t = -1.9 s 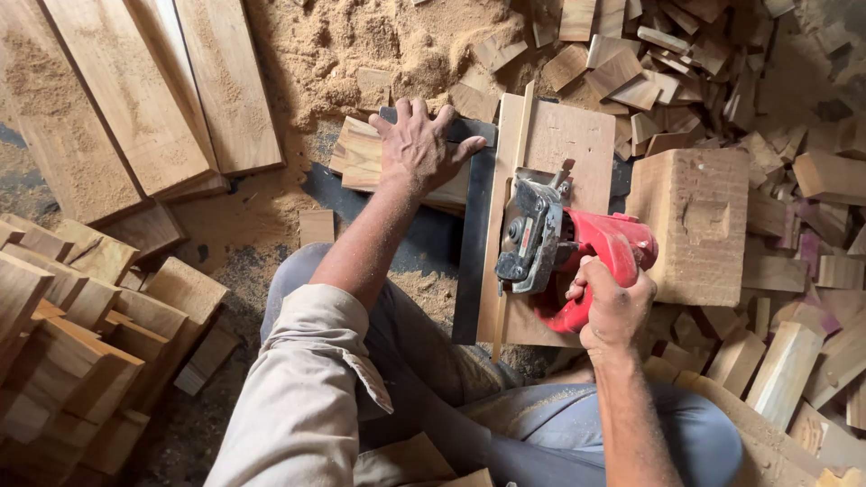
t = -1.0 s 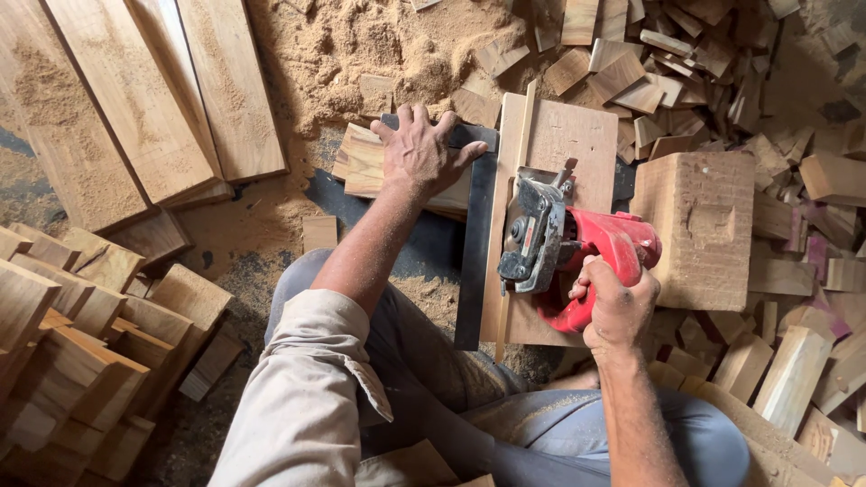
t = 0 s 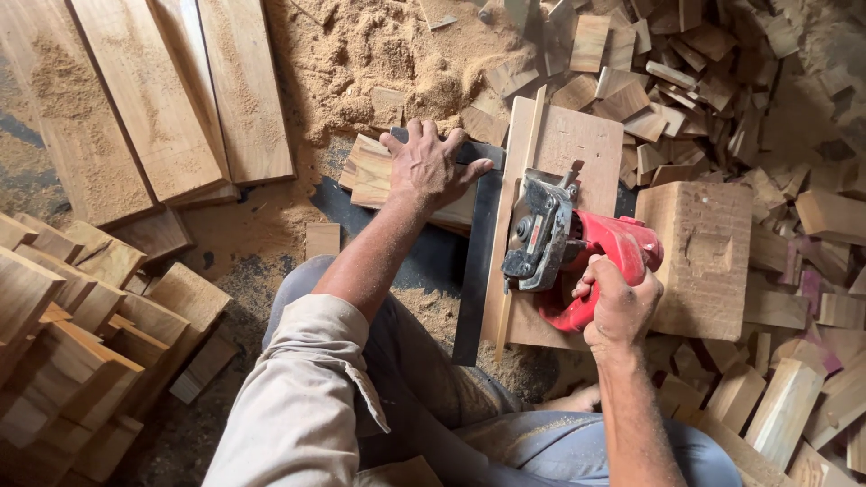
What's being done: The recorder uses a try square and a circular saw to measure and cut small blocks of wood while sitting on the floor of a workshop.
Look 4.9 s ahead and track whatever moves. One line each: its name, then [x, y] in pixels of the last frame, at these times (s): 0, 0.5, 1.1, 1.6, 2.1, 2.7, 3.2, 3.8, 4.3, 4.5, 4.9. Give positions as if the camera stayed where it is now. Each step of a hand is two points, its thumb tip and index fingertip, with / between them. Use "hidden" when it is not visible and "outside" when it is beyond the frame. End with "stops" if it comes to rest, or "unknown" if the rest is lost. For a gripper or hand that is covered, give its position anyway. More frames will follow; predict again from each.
red circular saw with plywood base: [568, 245] [558, 229] [564, 212] [553, 203] [555, 183] [629, 202] [733, 278] stops
black metal try square: [482, 227] [478, 231] [478, 230] [475, 226] [476, 226] [475, 231] [469, 227] [477, 233] [514, 212] [594, 185] [581, 176]
short wooden plank with streaked grain: [417, 183] [412, 183] [412, 182] [406, 182] [409, 178] [420, 185] [425, 177] [434, 183] [435, 172] [438, 167] [315, 90]
left hand: [490, 165]/[456, 138] [483, 163]/[450, 141] [484, 163]/[453, 140] [479, 161]/[447, 139] [481, 160]/[449, 138] [484, 161]/[452, 139] [485, 160]/[455, 128] [492, 162]/[458, 126] [477, 170]/[463, 121] [445, 208]/[460, 135] [340, 143]/[282, 87]
right hand: [597, 259]/[595, 259] [596, 239]/[596, 232] [599, 217]/[599, 212] [595, 204]/[596, 197] [599, 180]/[603, 172] [686, 196]/[684, 184] [771, 272]/[780, 256] [570, 260]/[572, 264] [483, 270]/[489, 273] [532, 242]/[538, 247] [529, 233]/[540, 237]

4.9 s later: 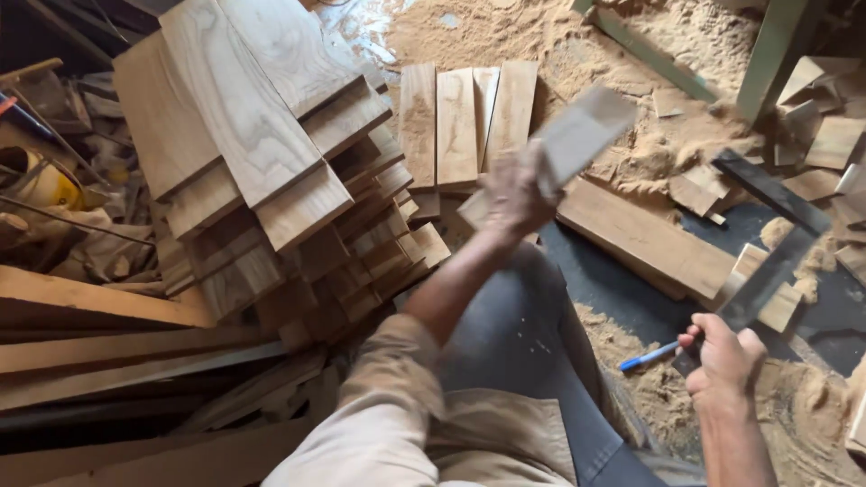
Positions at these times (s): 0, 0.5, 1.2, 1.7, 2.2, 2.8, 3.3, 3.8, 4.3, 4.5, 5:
black metal try square: [771, 272] [691, 275] [693, 276] [684, 299] [679, 296] [668, 294] [772, 305] [790, 294] [734, 285] [731, 278] [696, 282]
short wooden plank with streaked grain: [552, 158] [536, 186] [187, 8] [167, 48] [167, 48] [167, 48] hidden hidden hidden hidden hidden
short wooden plank with pale face and brown back: [456, 126] [456, 126] [456, 126] [456, 126] [451, 125] [443, 121] [567, 139] [634, 234] [625, 241] [616, 243] [615, 235]
left hand: [556, 191]/[535, 151] [475, 286]/[448, 182] [195, 55]/[172, 33] unknown
right hand: [701, 314]/[714, 322] [657, 316]/[665, 319] [659, 318]/[662, 323] [647, 346]/[655, 349] [641, 346]/[646, 349] [628, 346]/[633, 348] [685, 347]/[693, 352] [697, 343]/[711, 346] [666, 334]/[676, 337] [662, 332]/[673, 335] [643, 332]/[654, 334]

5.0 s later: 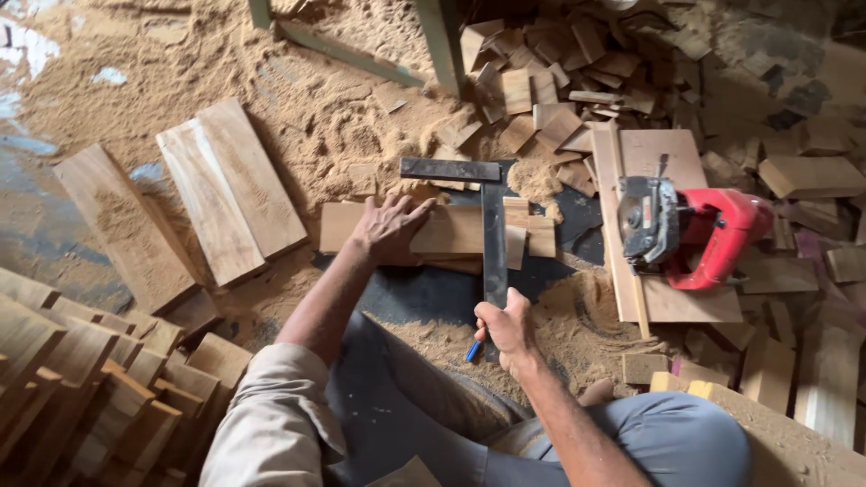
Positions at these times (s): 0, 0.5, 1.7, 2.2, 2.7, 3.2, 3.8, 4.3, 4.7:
red circular saw with plywood base: [674, 230] [674, 230] [599, 270] [526, 281] [527, 278] [526, 277] [524, 267] [516, 255] [511, 242]
black metal try square: [494, 238] [457, 263] stops
short wooden plank with pale face and brown back: [410, 229] [412, 237] [412, 237] [403, 234] [403, 234] [398, 235] [395, 234] [390, 234] [387, 233]
left hand: [421, 267]/[430, 196] [437, 222]/[420, 177] [437, 218]/[424, 184] [432, 212]/[424, 183] [433, 212]/[424, 184] [430, 212]/[424, 183] [429, 213]/[422, 186] [426, 212]/[417, 189] [424, 214]/[416, 190]
right hand: [478, 308]/[488, 304] [450, 331]/[458, 327] [633, 265]/[632, 268] [544, 291]/[543, 295] [545, 286]/[544, 286] [547, 284]/[546, 282] [545, 274]/[544, 272] [541, 257]/[541, 259] [534, 241]/[537, 241]

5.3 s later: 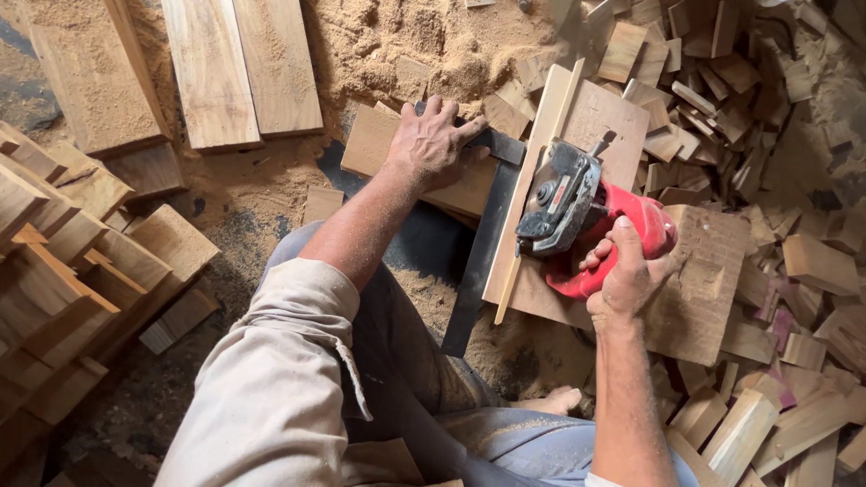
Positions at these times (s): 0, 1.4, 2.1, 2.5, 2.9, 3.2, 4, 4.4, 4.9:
red circular saw with plywood base: [585, 212] [703, 274] [713, 288] [728, 285] stops
black metal try square: [491, 225] [480, 226] [483, 229] [488, 224] [490, 224] [492, 227] [639, 214] [528, 202] [488, 211]
short wooden plank with pale face and brown back: [433, 161] [432, 163] [436, 166] [440, 163] [445, 161] [447, 162] [445, 162] [459, 152] [449, 162]
small brown wood offcut: hidden [547, 210] [547, 210] [547, 210] [573, 174] hidden hidden hidden hidden
left hand: [485, 154]/[484, 119] [484, 153]/[484, 117] [487, 153]/[483, 118] [491, 148]/[487, 113] [493, 149]/[492, 113] [496, 148]/[495, 112] [439, 156]/[441, 141] [465, 137]/[477, 86] [496, 149]/[486, 100]
right hand: [623, 221]/[624, 219] [755, 278]/[754, 275] [764, 294]/[776, 281] [626, 249]/[672, 215] [558, 203]/[598, 129] [509, 238]/[530, 233] [562, 273]/[569, 277] [495, 259]/[503, 259] [555, 251]/[584, 251]

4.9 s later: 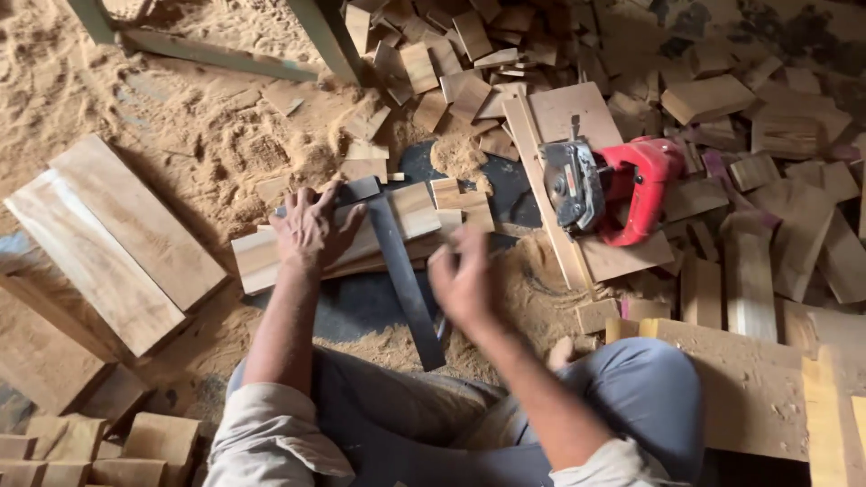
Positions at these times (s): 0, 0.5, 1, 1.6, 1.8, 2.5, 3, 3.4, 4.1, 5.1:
red circular saw with plywood base: [598, 188] [602, 197] [495, 256] [460, 263] [461, 262] [460, 254] [453, 238] [449, 226] [437, 187] [609, 186]
short wooden plank with pale face and brown back: [338, 238] [340, 241] [333, 240] [326, 242] [326, 241] [323, 243] [317, 242] [314, 243] [307, 244] [325, 235]
right hand: [448, 253]/[468, 239] [627, 179]/[630, 170] [523, 250]/[523, 248] [481, 269]/[480, 269] [482, 263]/[482, 262] [479, 256]/[478, 253] [473, 239]/[472, 235] [465, 222]/[465, 220] [446, 172]/[449, 174] [646, 164]/[659, 152]

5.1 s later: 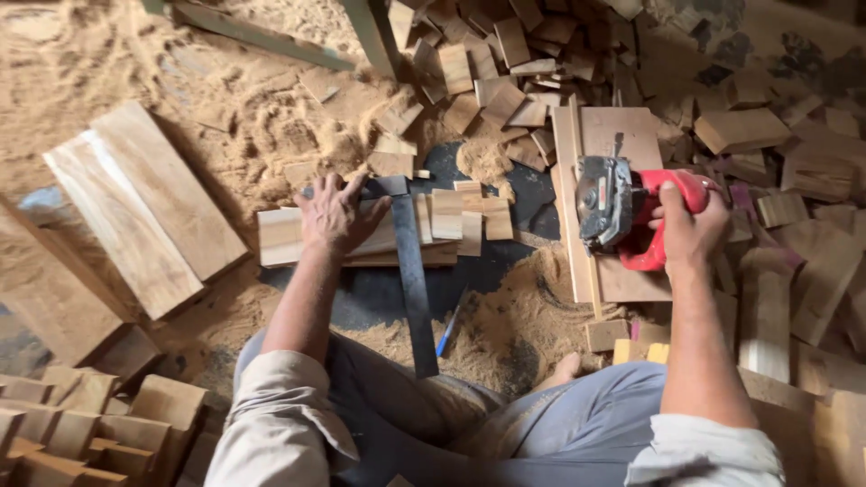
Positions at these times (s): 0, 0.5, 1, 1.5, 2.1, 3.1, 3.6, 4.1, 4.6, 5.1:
red circular saw with plywood base: [628, 210] [629, 205] [629, 205] [629, 205] [629, 205] [629, 205] [630, 196] [567, 225] [478, 263] [466, 262]
black metal try square: [410, 257] [414, 261] [418, 249] [509, 212] [498, 212] [411, 249] [408, 250] [404, 247] [398, 252] [391, 255]
short wooden plank with pale face and brown back: [345, 229] [344, 232] [350, 225] [376, 225] [337, 216] [351, 226] [349, 225] [344, 221] [330, 231] [327, 231]
left hand: [388, 203]/[361, 173] [395, 208]/[368, 178] [394, 196]/[368, 169] [375, 258]/[368, 206] [367, 250]/[350, 195] [376, 196]/[352, 173] [374, 194]/[348, 172] [371, 194]/[346, 173] [364, 194]/[337, 177] [368, 197]/[335, 183]
right hand: [670, 192]/[683, 182] [457, 246]/[439, 187] [427, 280]/[442, 270] [484, 267]/[490, 273] [476, 267]/[480, 271] [576, 210]/[583, 209] [665, 183]/[663, 190] [603, 216]/[609, 200] [497, 264]/[498, 260] [485, 264]/[485, 266]

